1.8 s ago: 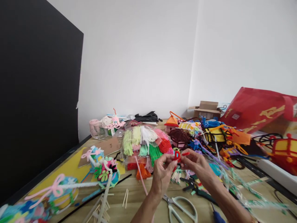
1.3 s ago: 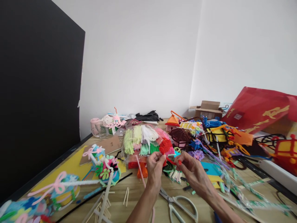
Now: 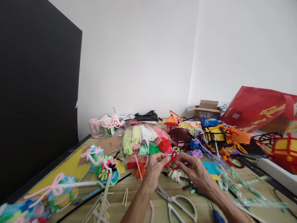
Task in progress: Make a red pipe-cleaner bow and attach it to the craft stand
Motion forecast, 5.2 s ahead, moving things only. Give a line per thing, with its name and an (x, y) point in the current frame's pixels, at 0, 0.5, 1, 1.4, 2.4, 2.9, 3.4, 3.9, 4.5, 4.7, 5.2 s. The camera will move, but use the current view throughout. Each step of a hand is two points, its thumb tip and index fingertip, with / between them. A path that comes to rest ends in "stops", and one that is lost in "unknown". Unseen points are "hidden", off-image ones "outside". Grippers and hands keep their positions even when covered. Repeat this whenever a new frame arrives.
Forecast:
red pipe-cleaner bow: (173, 159) (172, 158) (172, 158) (177, 158) (174, 156) (176, 156) (176, 158) (174, 157) (174, 157) (175, 159) (178, 165)
left hand: (173, 157)/(172, 159) (174, 158)/(173, 159) (172, 157)/(171, 159) (177, 157)/(177, 159) (174, 158)/(172, 158) (176, 159)/(173, 159) (175, 157)/(174, 160) (173, 155)/(173, 158) (174, 156)/(173, 156) (174, 157)/(173, 157) (179, 163)/(178, 160)
right hand: (175, 162)/(176, 168) (173, 162)/(173, 169) (175, 166)/(177, 173) (178, 154)/(176, 169) (176, 160)/(180, 168) (176, 160)/(178, 168) (176, 159)/(178, 167) (177, 161)/(179, 164) (178, 159)/(179, 164) (179, 159)/(179, 162) (183, 170)/(174, 161)

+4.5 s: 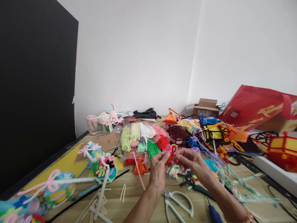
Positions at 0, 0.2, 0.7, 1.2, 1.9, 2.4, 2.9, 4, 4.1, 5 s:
red pipe-cleaner bow: (172, 154) (173, 156) (176, 163) (179, 161) (179, 158) (176, 155) (175, 152) (170, 152) (170, 154) (176, 160)
left hand: (172, 153)/(171, 153) (173, 154)/(172, 154) (177, 160)/(176, 157) (178, 162)/(174, 158) (180, 165)/(174, 158) (175, 159)/(169, 154) (174, 158)/(170, 155) (167, 151)/(167, 155) (167, 150)/(167, 155) (177, 157)/(174, 155)
right hand: (176, 156)/(177, 161) (177, 156)/(177, 159) (181, 167)/(173, 158) (182, 164)/(174, 155) (181, 165)/(177, 161) (179, 159)/(176, 148) (182, 153)/(181, 155) (174, 158)/(172, 168) (175, 157)/(172, 164) (178, 156)/(176, 159)

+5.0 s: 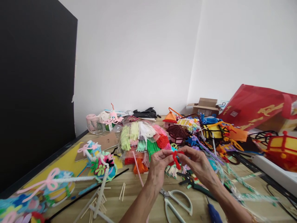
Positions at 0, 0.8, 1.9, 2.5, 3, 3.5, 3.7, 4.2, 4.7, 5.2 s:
red pipe-cleaner bow: (176, 159) (172, 160) (170, 152) (170, 154) (170, 155) (168, 153) (168, 153) (171, 155) stops
left hand: (177, 156)/(173, 154) (177, 160)/(177, 160) (171, 153)/(169, 155) (170, 153)/(169, 153) (170, 152)/(171, 155) (167, 152)/(166, 153) (166, 151)/(164, 152) (170, 153)/(169, 154) stops
right hand: (178, 155)/(176, 158) (177, 153)/(182, 161) (175, 154)/(171, 154) (176, 153)/(174, 155) (173, 155)/(174, 158) (174, 155)/(173, 158) (174, 155)/(173, 158) (173, 154)/(173, 161) (174, 153)/(177, 161) (172, 155)/(174, 163)

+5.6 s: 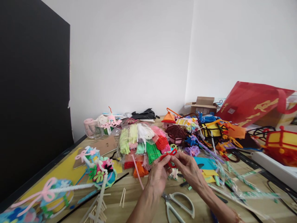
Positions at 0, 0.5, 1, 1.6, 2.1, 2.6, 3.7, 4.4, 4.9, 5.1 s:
red pipe-cleaner bow: (170, 156) (169, 155) (169, 156) (173, 160) (173, 162) (170, 161) (170, 159) (173, 164) (174, 164) (176, 163)
left hand: (171, 157)/(169, 155) (169, 155)/(168, 155) (170, 156)/(168, 155) (171, 157)/(170, 158) (174, 160)/(171, 157) (173, 158)/(170, 158) (173, 159)/(172, 162) (173, 158)/(170, 160) (173, 160)/(170, 159) (173, 159)/(171, 157)
right hand: (172, 157)/(173, 166) (171, 158)/(173, 166) (171, 159)/(172, 165) (176, 156)/(169, 149) (175, 160)/(167, 154) (174, 159)/(169, 159) (172, 163)/(170, 165) (173, 162)/(172, 164) (176, 161)/(171, 162) (177, 160)/(172, 158)

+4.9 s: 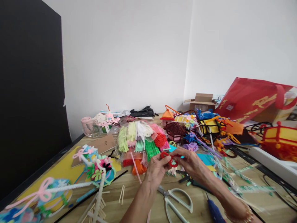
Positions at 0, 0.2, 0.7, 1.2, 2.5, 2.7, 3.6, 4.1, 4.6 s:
red pipe-cleaner bow: (173, 162) (175, 160) (172, 158) (171, 156) (170, 156) (172, 152) (171, 158) stops
right hand: (174, 158)/(169, 159) (175, 157)/(170, 156) (175, 156)/(173, 150) (174, 157)/(171, 158) (175, 156)/(175, 161) (173, 155)/(174, 161) (175, 155)/(172, 156) (175, 156)/(175, 160) (174, 158)/(170, 160)

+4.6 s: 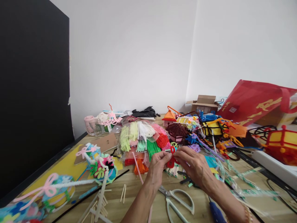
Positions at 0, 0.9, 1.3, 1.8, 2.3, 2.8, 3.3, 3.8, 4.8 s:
red pipe-cleaner bow: (172, 157) (176, 158) (170, 155) (172, 157) (172, 156) (179, 158) (169, 153) (169, 154) (176, 163)
left hand: (173, 153)/(174, 159) (174, 155)/(174, 160) (169, 151)/(168, 155) (174, 153)/(173, 159) (175, 156)/(174, 157) (177, 159)/(179, 161) (169, 153)/(168, 152) (169, 151)/(170, 157) (175, 158)/(175, 159)
right hand: (176, 158)/(172, 160) (175, 157)/(177, 162) (176, 150)/(175, 156) (175, 157)/(173, 158) (178, 157)/(172, 157) (177, 159)/(180, 165) (175, 155)/(174, 161) (173, 158)/(172, 162) (175, 156)/(173, 156)

